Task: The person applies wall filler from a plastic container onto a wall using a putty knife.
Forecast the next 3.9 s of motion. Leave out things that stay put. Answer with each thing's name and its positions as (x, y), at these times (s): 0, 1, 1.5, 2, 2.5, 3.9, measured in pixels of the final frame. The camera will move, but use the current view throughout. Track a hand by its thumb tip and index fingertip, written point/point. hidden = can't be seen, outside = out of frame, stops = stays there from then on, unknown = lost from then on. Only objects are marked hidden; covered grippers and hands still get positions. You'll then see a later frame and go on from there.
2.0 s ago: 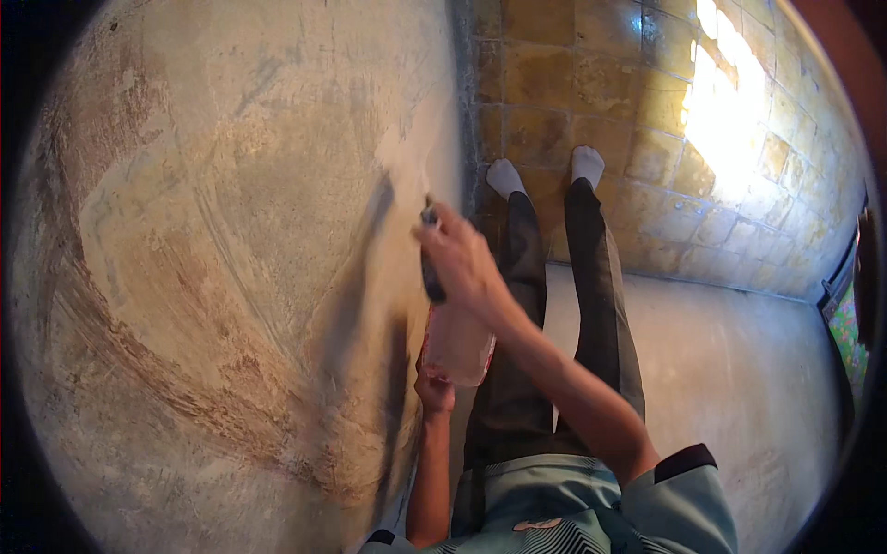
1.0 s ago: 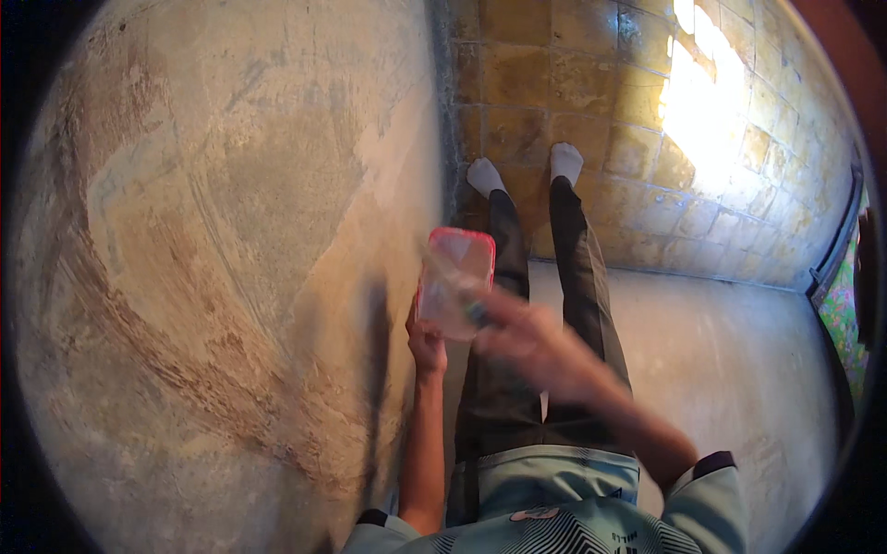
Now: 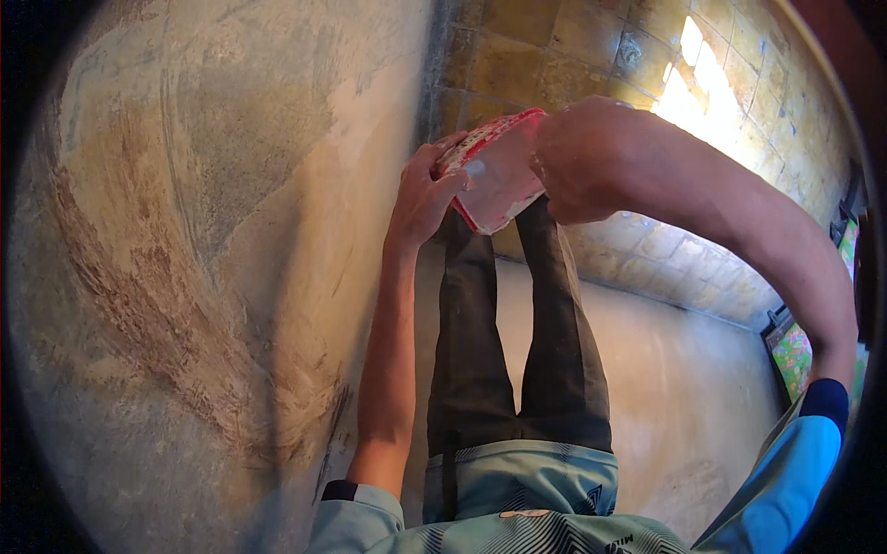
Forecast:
putty knife with black handle: (499, 174) (381, 190) (344, 211) (348, 183) (348, 161) (349, 156)
red-rimmed plastic filler container: (495, 170) (420, 280) (406, 272) (425, 271) (415, 269) (417, 264)
left hand: (464, 183)/(461, 140) (392, 300)/(392, 282) (377, 294)/(376, 275) (389, 299)/(387, 275) (379, 294)/(379, 298) (383, 294)/(381, 267)
right hand: (576, 192)/(578, 187) (372, 195)/(377, 178) (347, 208)/(349, 207) (338, 185)/(349, 197) (343, 159)/(352, 169) (346, 156)/(355, 162)

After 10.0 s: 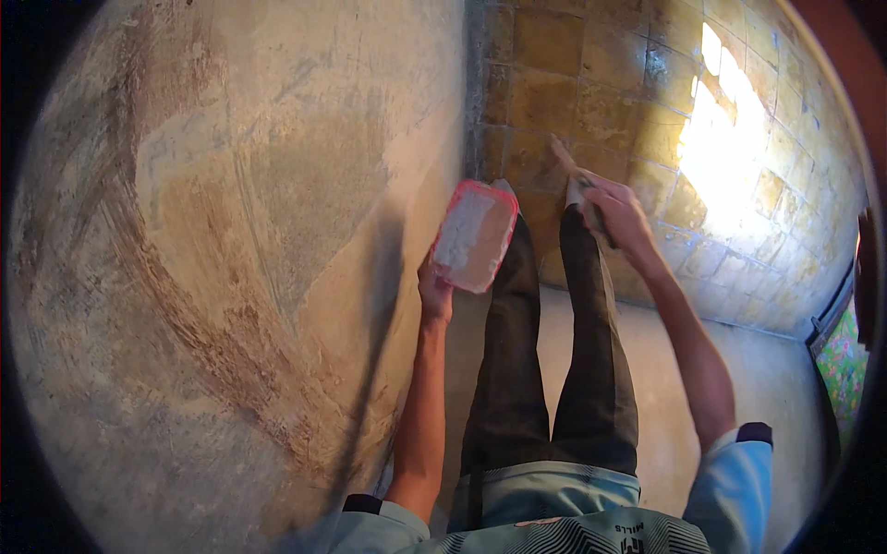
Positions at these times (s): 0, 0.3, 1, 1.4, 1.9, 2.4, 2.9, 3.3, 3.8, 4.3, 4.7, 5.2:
putty knife with black handle: (583, 187) (448, 165) (396, 190) (435, 164) (402, 200) (415, 165) (498, 245) (598, 259) (606, 241) (583, 254) (589, 205) (591, 153)
red-rimmed plastic filler container: (474, 237) (481, 287) (482, 289) (484, 289) (483, 293) (482, 295) (488, 270) (497, 221) (518, 201) (520, 203) (534, 213) (483, 236)
left hand: (441, 265)/(440, 236) (453, 309)/(456, 289) (446, 313)/(449, 294) (456, 313)/(459, 292) (451, 316)/(453, 293) (454, 319)/(456, 296) (457, 287)/(462, 264) (461, 251)/(463, 214) (484, 233)/(474, 188) (494, 228)/(482, 183) (512, 228)/(496, 189) (459, 269)/(458, 231)
right hand: (585, 198)/(573, 182) (454, 162)/(446, 172) (399, 192)/(406, 197) (430, 163)/(433, 174) (405, 195)/(411, 210) (412, 166)/(418, 178) (519, 272)/(505, 252) (616, 292)/(598, 264) (635, 255)/(621, 228) (607, 274)/(604, 259) (565, 226)/(564, 213) (614, 152)/(597, 147)

